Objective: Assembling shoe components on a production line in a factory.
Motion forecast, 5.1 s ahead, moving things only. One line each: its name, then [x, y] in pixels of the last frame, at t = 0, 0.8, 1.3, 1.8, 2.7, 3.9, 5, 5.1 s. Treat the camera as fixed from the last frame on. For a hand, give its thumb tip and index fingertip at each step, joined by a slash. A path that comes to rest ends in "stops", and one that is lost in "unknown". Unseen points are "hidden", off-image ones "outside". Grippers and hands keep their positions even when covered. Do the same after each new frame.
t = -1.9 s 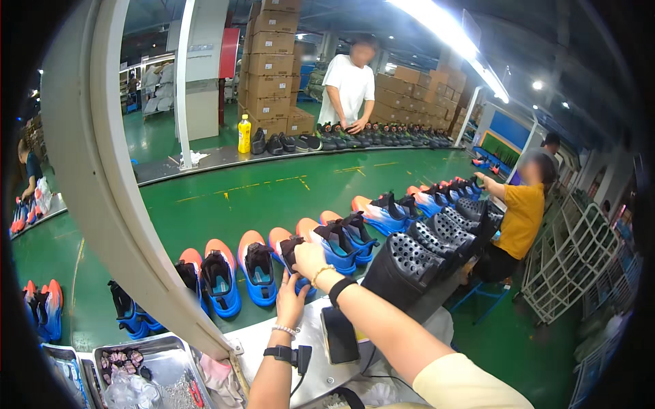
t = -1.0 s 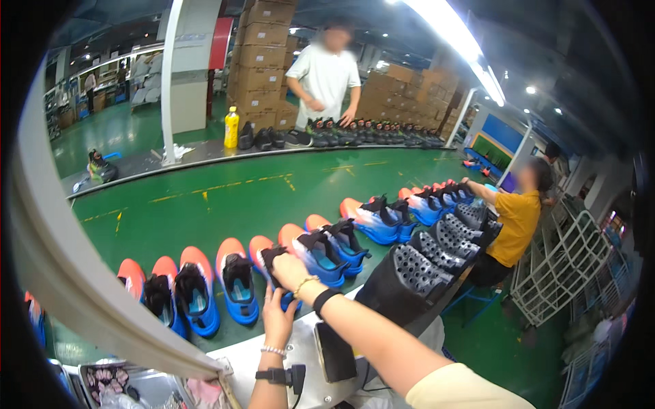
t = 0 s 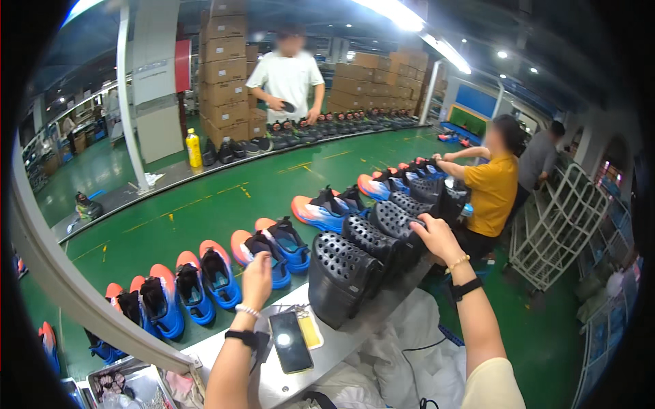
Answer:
black perforated shoe insert: [397, 220] [398, 217] [255, 275] [254, 252] hidden hidden hidden hidden
black perforated shoe insert: hidden hidden hidden hidden [422, 202] [418, 202] [241, 262] [245, 260]
blue and orange sneaker: [260, 255] [254, 264] [240, 272] [245, 267] [244, 266] [230, 280] [206, 282] [206, 282]
blue and orange sneaker: [285, 243] [285, 243] [285, 243] [285, 243] [285, 243] [285, 243] [239, 275] [239, 274]
left hand: [268, 258]/[267, 254] [267, 259]/[254, 237] [234, 291]/[217, 275] [266, 290]/[253, 277] [243, 291]/[241, 282] [232, 286]/[221, 262] [259, 294]/[252, 284] [259, 294]/[252, 285]
right hand: [412, 225]/[421, 220] [409, 232]/[426, 222] [269, 289]/[281, 265] [249, 264]/[259, 258] [261, 307]/[256, 280] [426, 216]/[438, 199] [244, 268]/[249, 256] [250, 274]/[254, 263]

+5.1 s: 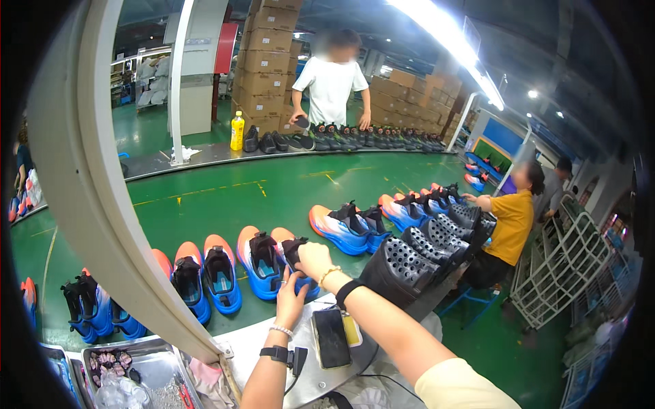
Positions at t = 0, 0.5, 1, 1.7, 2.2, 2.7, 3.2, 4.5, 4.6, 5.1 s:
blue and orange sneaker: [293, 264] [288, 259] [291, 252] [275, 258] [269, 259] [270, 259] [281, 265] [255, 261] stops
left hand: [307, 287]/[301, 276] [306, 285]/[297, 277] [300, 284]/[294, 270] [271, 270]/[263, 256] [266, 271]/[253, 257] [268, 270]/[258, 258] [278, 278]/[271, 267] [257, 270]/[247, 261] [253, 270]/[244, 260] [259, 278]/[250, 266]
right hand: [299, 265]/[305, 256] [292, 260]/[297, 259] [289, 276]/[297, 275] outside outside outside [371, 393]/[371, 395] outside outside outside

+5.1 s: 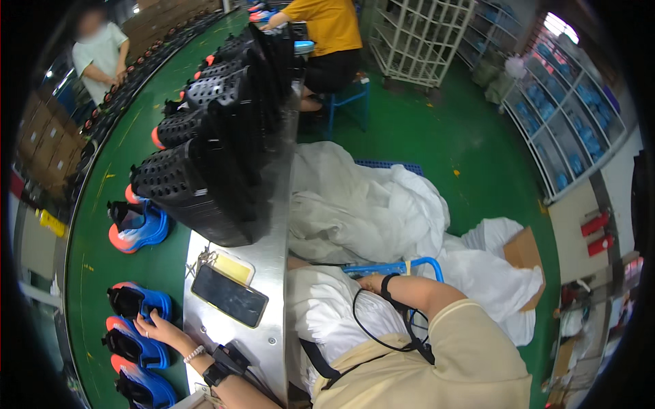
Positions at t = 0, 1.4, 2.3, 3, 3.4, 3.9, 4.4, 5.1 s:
blue and orange sneaker: [140, 304] [144, 338] stops
blue and orange sneaker: [137, 228] [137, 228] [137, 228] [137, 228] [137, 228] [137, 228] [125, 272] [138, 280]
left hand: [152, 310]/[140, 309] [302, 310]/[294, 304] [288, 329]/[277, 326] [284, 322]/[274, 323] [305, 302]/[295, 292] [222, 325]/[225, 319] [154, 261]/[138, 271] [143, 270]/[129, 265]
right hand: [350, 294]/[354, 294] [288, 228]/[289, 231] [312, 237]/[312, 229] [313, 230]/[308, 225] [334, 237]/[332, 245] [331, 196]/[327, 198] [206, 125]/[213, 109] [235, 97]/[250, 78]

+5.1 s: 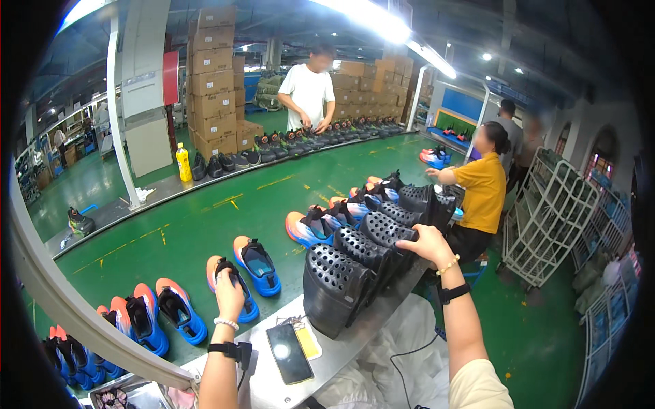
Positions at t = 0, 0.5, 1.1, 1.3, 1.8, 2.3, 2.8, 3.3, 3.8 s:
black perforated shoe insert: [389, 231] [311, 249] [225, 278] [222, 280] [223, 278] hidden hidden hidden hidden
black perforated shoe insert: hidden hidden hidden hidden hidden [413, 210] [401, 210] [399, 216] [420, 184]
blue and orange sneaker: [231, 287] [221, 292] [218, 292] [216, 292] [217, 287] [219, 297] [214, 301] [205, 302] [203, 300]
left hand: [236, 283]/[229, 269] [233, 316]/[213, 302] [247, 316]/[230, 301] [245, 316]/[232, 302] [241, 316]/[233, 308] [212, 296]/[194, 282] [215, 303]/[200, 286] [201, 309]/[188, 280] [242, 304]/[229, 290]
right hand: [400, 243]/[416, 233] [322, 280]/[340, 254] [223, 292]/[231, 282] [222, 293]/[231, 285] [220, 285]/[225, 285] [366, 295]/[370, 289] [407, 218]/[413, 209] [404, 232]/[417, 215] [426, 205]/[436, 191]

